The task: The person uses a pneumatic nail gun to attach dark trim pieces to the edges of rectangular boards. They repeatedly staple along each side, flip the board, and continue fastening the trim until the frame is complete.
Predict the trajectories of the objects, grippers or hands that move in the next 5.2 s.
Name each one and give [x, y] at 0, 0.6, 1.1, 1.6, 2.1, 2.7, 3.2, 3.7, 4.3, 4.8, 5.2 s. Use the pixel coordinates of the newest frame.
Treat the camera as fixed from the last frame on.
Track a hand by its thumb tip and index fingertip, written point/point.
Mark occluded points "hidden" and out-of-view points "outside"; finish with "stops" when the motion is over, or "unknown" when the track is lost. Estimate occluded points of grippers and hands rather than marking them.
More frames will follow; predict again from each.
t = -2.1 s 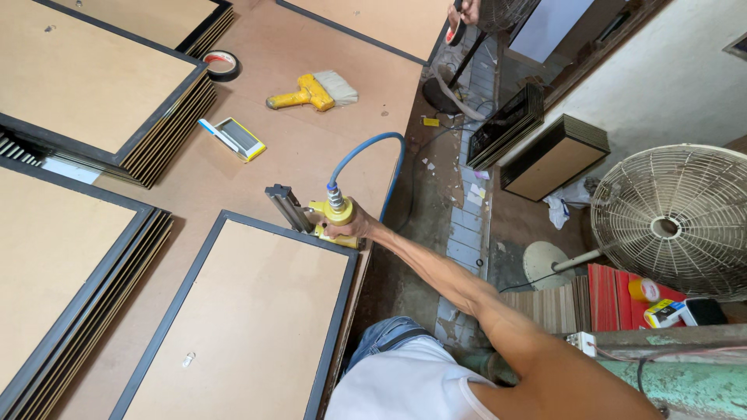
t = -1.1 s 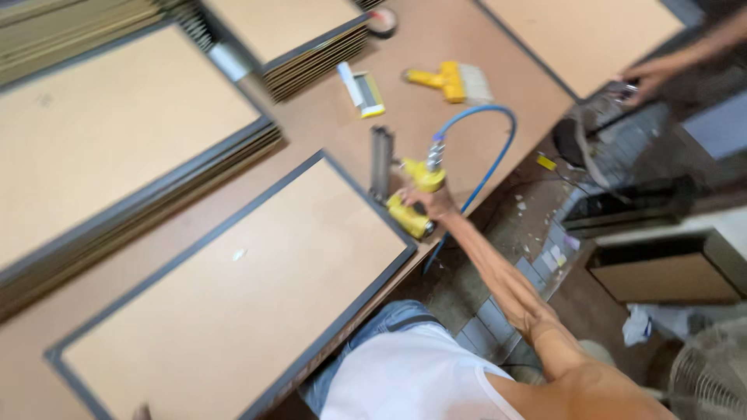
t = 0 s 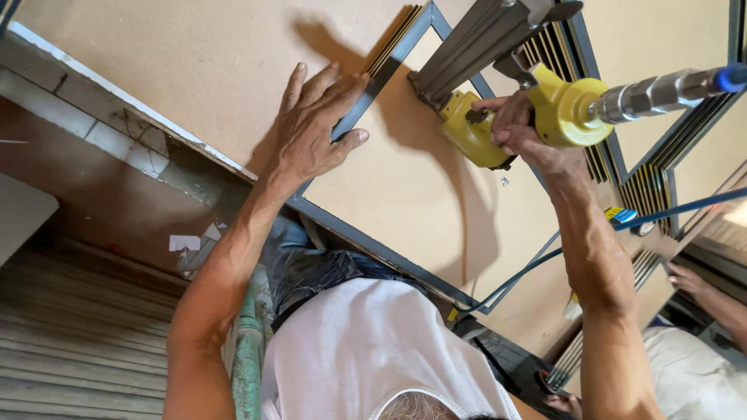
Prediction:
yellow pneumatic nail gun: [508, 93] [509, 89] [500, 115] [455, 142] [480, 148] [565, 98] [562, 115] [444, 261] [455, 256] [511, 305] [517, 306]
left hand: [369, 133]/[362, 76] [372, 139]/[366, 80] [372, 136]/[362, 76] [348, 159]/[336, 109] [350, 156]/[337, 108] [342, 231]/[353, 168] [347, 241]/[364, 163] [353, 236]/[364, 164] [357, 239]/[367, 165] [408, 277]/[428, 231] [410, 276]/[431, 239]
right hand: [505, 129]/[521, 137] [506, 122]/[513, 126] [492, 156]/[509, 150] [456, 184]/[468, 175] [481, 190]/[496, 184] [567, 125]/[577, 121] [568, 140]/[569, 134] [488, 272]/[472, 270] [491, 300]/[484, 277] [521, 328]/[524, 317] [563, 327]/[537, 307]

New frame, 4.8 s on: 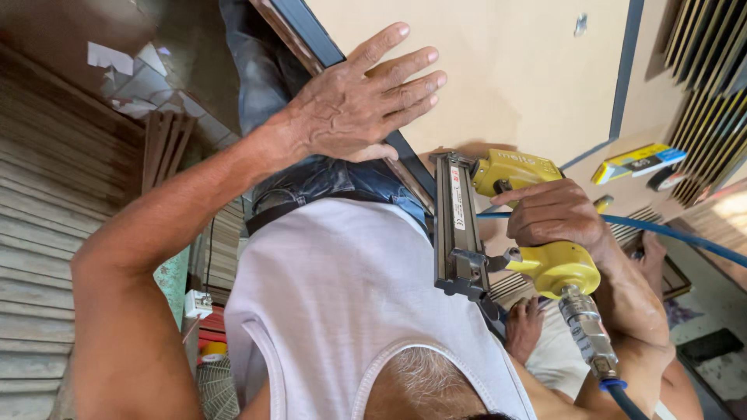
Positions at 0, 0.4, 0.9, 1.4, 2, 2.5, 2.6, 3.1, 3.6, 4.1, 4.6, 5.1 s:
yellow pneumatic nail gun: [514, 222] [514, 227] [520, 225] [531, 225] [505, 224] [509, 227] [510, 227] [505, 216] [498, 218] [492, 224] [489, 220] [488, 211]
dark-trimmed picture frame with calligraphy front: [490, 52] [490, 52] [490, 52] [490, 52] [519, 69] outside outside outside hidden outside outside hidden
left hand: [384, 155]/[432, 90] [387, 155]/[432, 107] [391, 156]/[438, 103] [372, 93]/[389, 86] [404, 112]/[423, 122] outside outside unknown
right hand: [516, 253]/[525, 241] [568, 265]/[539, 234] [532, 273]/[537, 248] [514, 234]/[520, 237] [502, 226]/[506, 229] [514, 231]/[512, 233] [513, 230]/[512, 232] [505, 219]/[508, 223] [495, 222]/[498, 226] [489, 228]/[489, 230] [482, 223]/[485, 226] [481, 217]/[485, 221]

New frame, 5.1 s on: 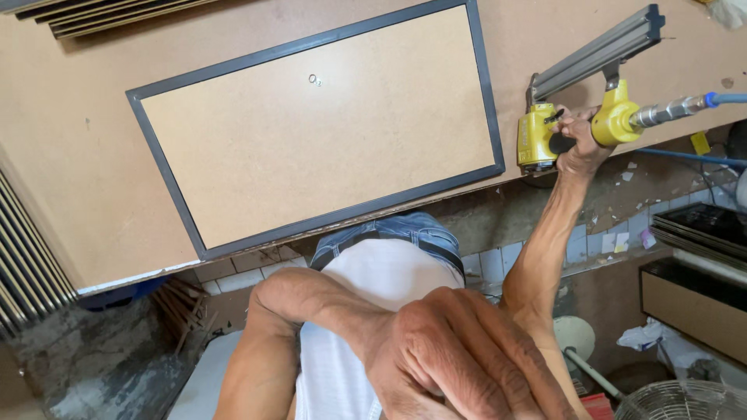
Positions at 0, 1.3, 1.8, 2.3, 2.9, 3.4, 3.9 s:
yellow pneumatic nail gun: [574, 107] [582, 114] [593, 115] [601, 111] [611, 109] [581, 142] [571, 158]
left hand: outside outside [354, 273]/[388, 280] [176, 249]/[194, 241] [124, 295]/[142, 276] [92, 280]/[88, 272] unknown
right hand: [576, 119]/[590, 113] [590, 121]/[601, 114] [597, 125]/[614, 113] [606, 117]/[625, 101] [611, 115]/[626, 102] [591, 140]/[607, 128] [578, 152]/[590, 148]

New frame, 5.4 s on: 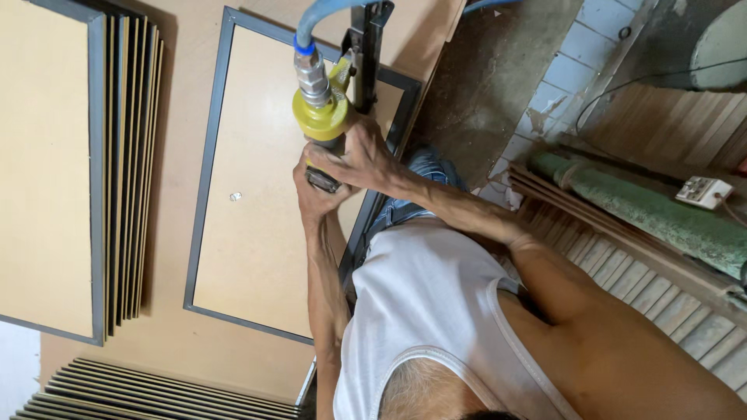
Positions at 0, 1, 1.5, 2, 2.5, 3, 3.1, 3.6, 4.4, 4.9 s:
yellow pneumatic nail gun: [335, 111] [291, 101] [243, 74] [242, 75] [320, 55] outside [278, 21] [239, 55] [221, 184] [208, 203]
left hand: [350, 179]/[331, 149] [319, 162]/[286, 137] [270, 145]/[244, 114] [272, 144]/[245, 110] [223, 187]/[193, 187] [226, 168]/[211, 177] [228, 165]/[213, 176] [232, 159]/[218, 169] [217, 216]/[197, 219] [222, 197]/[207, 202]
right hand: [311, 150]/[313, 126] [270, 143]/[278, 119] [222, 109]/[223, 77] [219, 113]/[222, 80] [339, 97]/[313, 70] [305, 8]/outside [287, 25]/[289, 14] [253, 59]/[249, 53] [241, 192]/[237, 185] [221, 209]/[217, 201]

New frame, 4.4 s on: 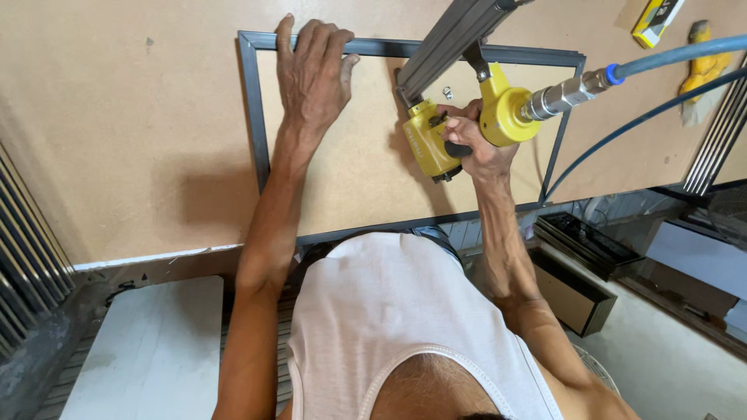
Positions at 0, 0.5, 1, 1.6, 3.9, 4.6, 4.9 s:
yellow pneumatic nail gun: [461, 99] [450, 94] [449, 92] [460, 113] [417, 152] [390, 56] [348, 7]
left hand: [352, 59]/[349, 35] [367, 55]/[357, 37] [368, 57]/[358, 39] [381, 58]/[353, 32] [276, 75]/[215, 57] [293, 145]/[243, 105] [303, 149]/[257, 112]
right hand: [459, 122]/[470, 120] [450, 111]/[461, 108] [449, 113]/[455, 107] [455, 145]/[466, 138] [422, 196]/[426, 175] [416, 80]/[415, 69] [373, 29]/[377, 26]

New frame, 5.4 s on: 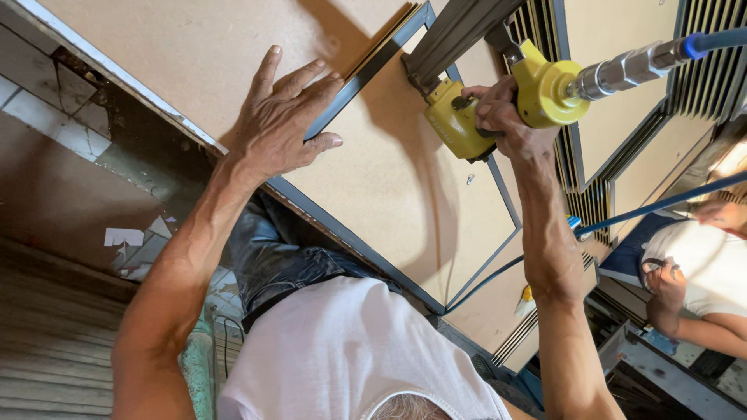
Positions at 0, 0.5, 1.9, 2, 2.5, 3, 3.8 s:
yellow pneumatic nail gun: [484, 84] [448, 137] [535, 135] [535, 137] [539, 143] [432, 251] [416, 260]
left hand: [341, 142]/[336, 78] [331, 143]/[325, 86] [324, 239]/[347, 169] [322, 228]/[345, 169] [326, 237]/[349, 156] [340, 236]/[353, 158] [342, 243]/[358, 161]
right hand: [489, 107]/[495, 107] [447, 171]/[457, 171] [535, 151]/[539, 149] [529, 151]/[534, 150] [527, 168]/[533, 155] [440, 265]/[448, 262] [453, 293]/[437, 268]

